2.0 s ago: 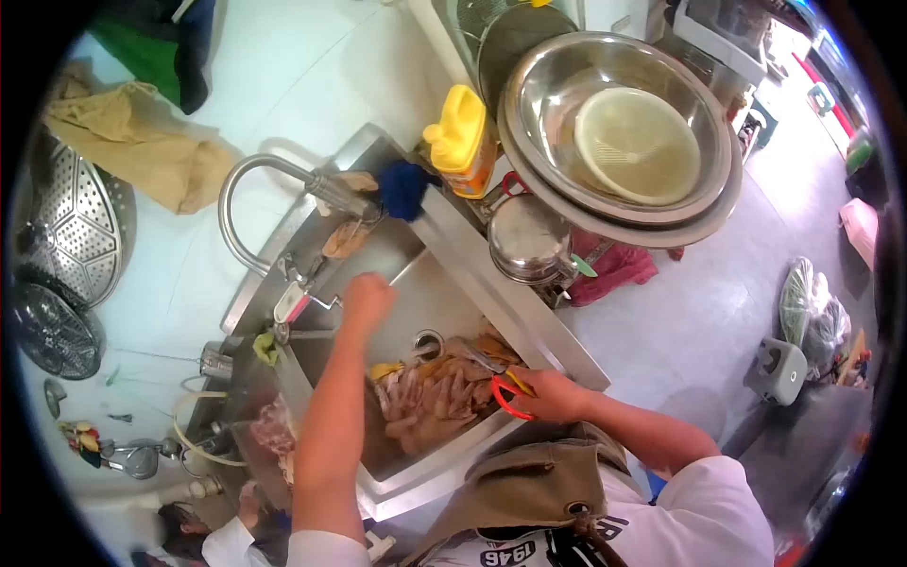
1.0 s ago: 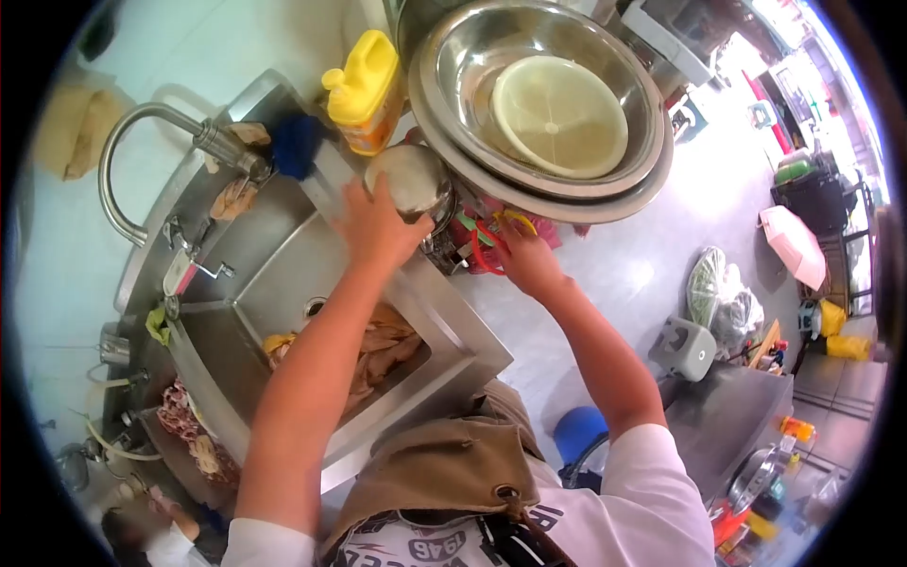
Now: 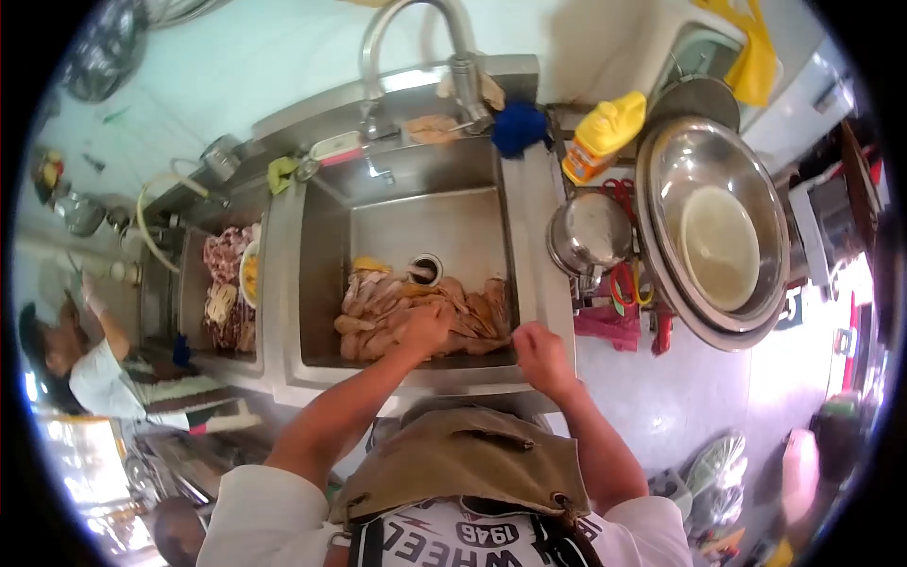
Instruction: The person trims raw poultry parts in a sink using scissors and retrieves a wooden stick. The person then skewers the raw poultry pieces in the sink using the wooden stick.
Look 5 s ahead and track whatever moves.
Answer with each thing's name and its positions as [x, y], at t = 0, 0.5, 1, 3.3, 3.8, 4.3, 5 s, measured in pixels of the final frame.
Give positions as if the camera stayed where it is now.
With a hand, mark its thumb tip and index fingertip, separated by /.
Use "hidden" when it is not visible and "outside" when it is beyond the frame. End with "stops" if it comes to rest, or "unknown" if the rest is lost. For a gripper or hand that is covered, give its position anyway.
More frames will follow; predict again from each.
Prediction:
left hand: [457, 312]/[449, 314] [383, 360]/[386, 342] [393, 375]/[407, 369] outside outside outside outside
right hand: [524, 338]/[524, 336] [450, 345]/[463, 349] [391, 368]/[398, 342] outside outside outside [150, 551]/[151, 550]

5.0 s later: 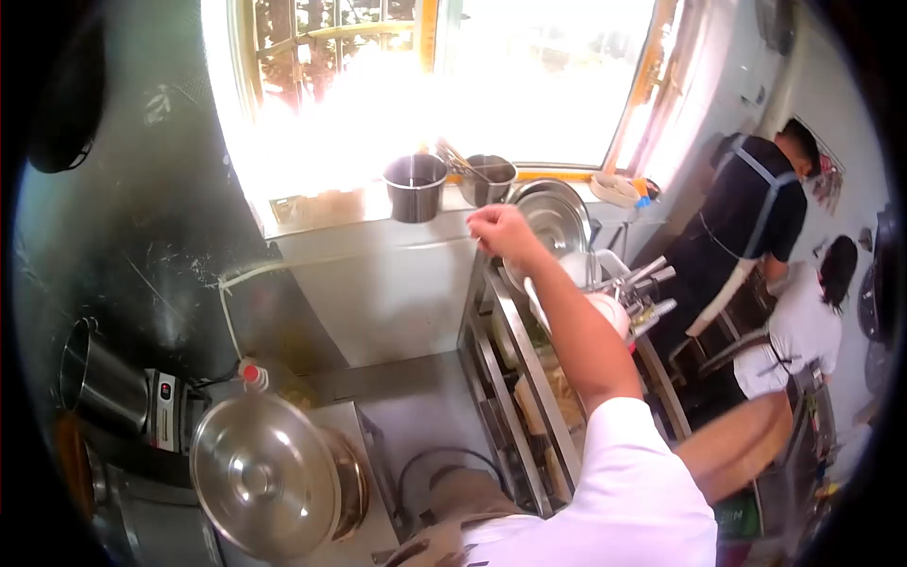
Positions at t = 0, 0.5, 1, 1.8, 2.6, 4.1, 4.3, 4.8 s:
wooden stick: hidden [445, 144] [460, 98] hidden hidden hidden hidden hidden
left hand: [349, 488]/[351, 495] [360, 395]/[362, 401] [367, 381]/[367, 384] outside unknown
right hand: [473, 224]/[468, 228] [443, 139]/[441, 136] [458, 88]/[457, 87] unknown

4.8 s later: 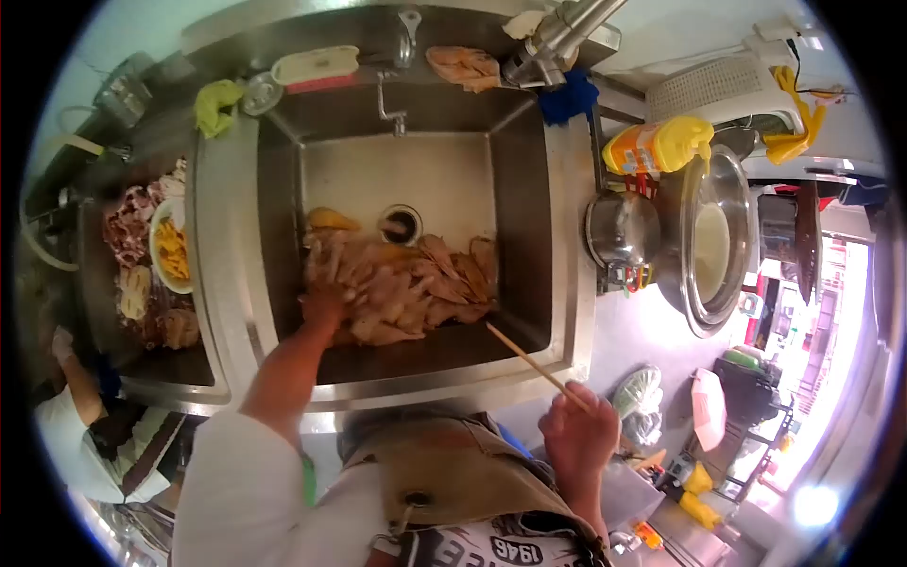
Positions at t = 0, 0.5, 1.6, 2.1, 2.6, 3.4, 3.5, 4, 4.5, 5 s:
wooden stick: [546, 374] [556, 374] hidden hidden outside hidden hidden hidden hidden hidden
left hand: [343, 298]/[340, 273] [344, 330]/[341, 304] outside outside unknown
right hand: [602, 400]/[576, 386] [596, 373]/[579, 377] [339, 516]/[342, 506] [305, 561]/[303, 554] outside unknown

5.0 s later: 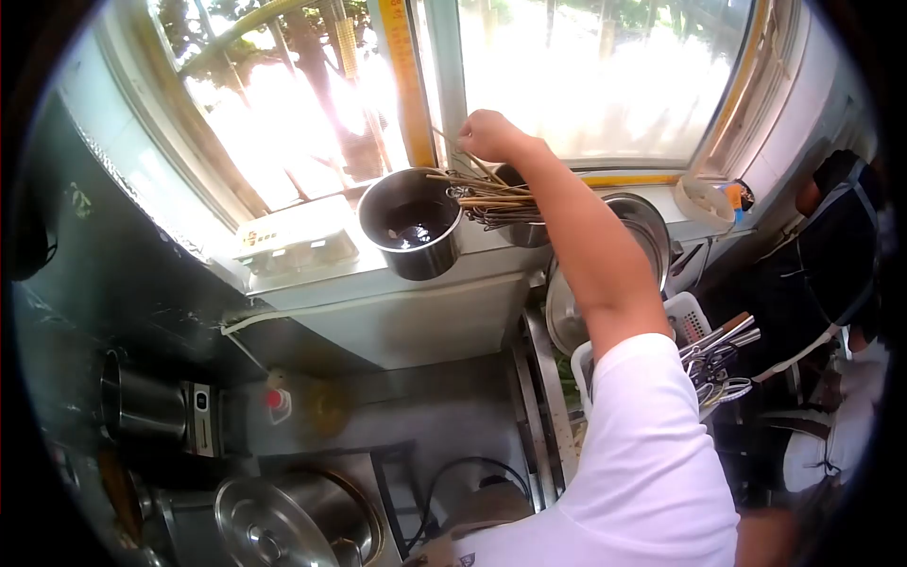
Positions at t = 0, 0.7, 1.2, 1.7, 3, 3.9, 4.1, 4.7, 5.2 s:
wooden stick: [471, 157] [140, 321] hidden hidden hidden hidden hidden hidden hidden
right hand: [467, 142]/[464, 139] [219, 22]/[229, 48] unknown

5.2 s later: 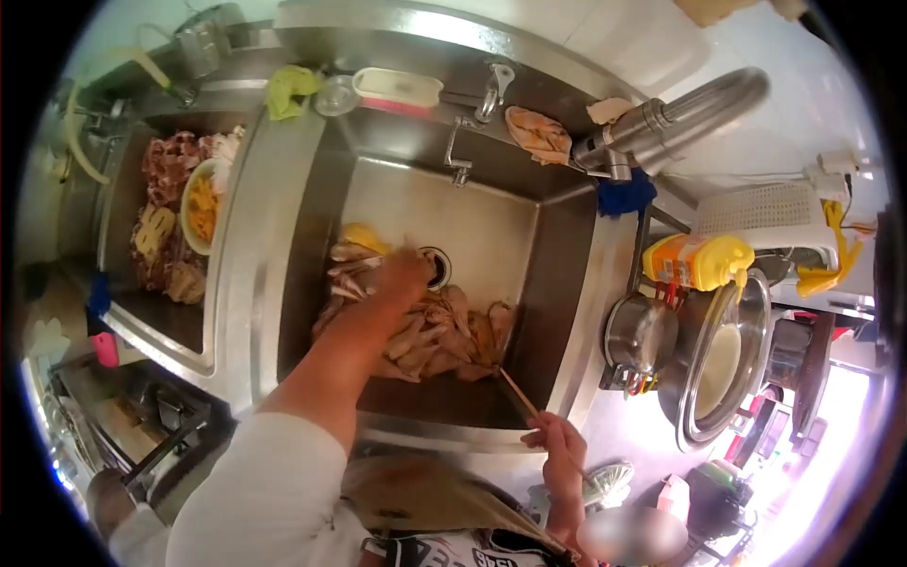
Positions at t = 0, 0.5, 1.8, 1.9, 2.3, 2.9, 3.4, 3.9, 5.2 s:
scissors with red and yellow handles: [641, 381] [641, 381] [641, 381] [641, 381] [641, 381] [641, 381] [641, 381] [641, 381] [647, 364]
wooden stick: [544, 424] [512, 394] [530, 401] [531, 403] [530, 407] [526, 388] [505, 389] [492, 390] [500, 359]
raw poultry drumstick: hidden hidden hidden [435, 268] [432, 268] [460, 330] [402, 396] [377, 362] [398, 456]
raw poultry piece: hidden hidden [467, 329] [474, 359] [489, 359] [489, 359] [489, 359] hidden hidden
left hand: [417, 281]/[415, 268] [428, 263]/[422, 267] [463, 323]/[471, 301] [461, 347]/[470, 325] [443, 279]/[435, 270] [421, 306]/[434, 296] [405, 382]/[412, 385] [397, 360]/[397, 352] [397, 443]/[412, 441]
right hand: [553, 423]/[541, 415] [522, 400]/[513, 396] [532, 403]/[524, 397] [532, 401]/[523, 396] [533, 410]/[525, 404] [511, 381]/[507, 369] [423, 425]/[421, 414] [493, 391]/[492, 376] [644, 372]/[657, 363]

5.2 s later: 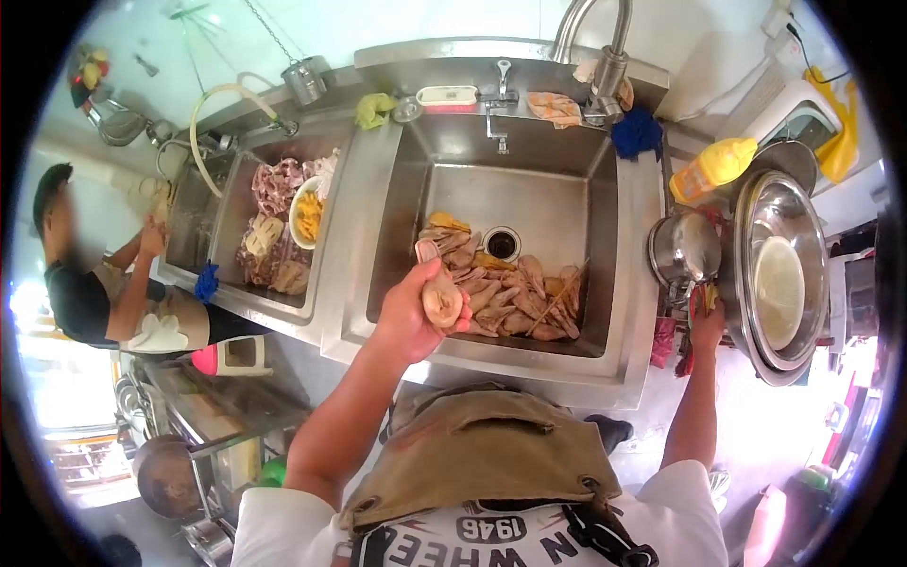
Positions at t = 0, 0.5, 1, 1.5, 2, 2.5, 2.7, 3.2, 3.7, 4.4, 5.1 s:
scissors with red and yellow handles: [706, 295] [705, 343] [660, 356] [539, 317] [532, 314] [530, 307] [535, 299] [518, 311] [515, 307] [521, 324] [522, 317]
raw poultry drumstick: [438, 291] [440, 274] [440, 250] [454, 267] [461, 291] [466, 296] [464, 290] [446, 274] [449, 274] [434, 268] [438, 268]
left hand: [433, 262]/[449, 276] [450, 250]/[456, 256] [430, 227]/[448, 227] [450, 238]/[473, 233] [459, 262]/[494, 253] [464, 270]/[482, 267] [459, 264]/[468, 258] [433, 257]/[438, 244] [433, 243]/[446, 248] [416, 224]/[442, 244] [403, 202]/[441, 237]
right hand: [706, 306]/[718, 296] [694, 354]/[703, 345] [631, 366]/[674, 347] [534, 323]/[542, 290] [532, 327]/[542, 281] [534, 318]/[540, 281] [532, 323]/[540, 273] [516, 338]/[534, 283] [520, 332]/[533, 277] [527, 349]/[512, 289] [520, 339]/[516, 296]

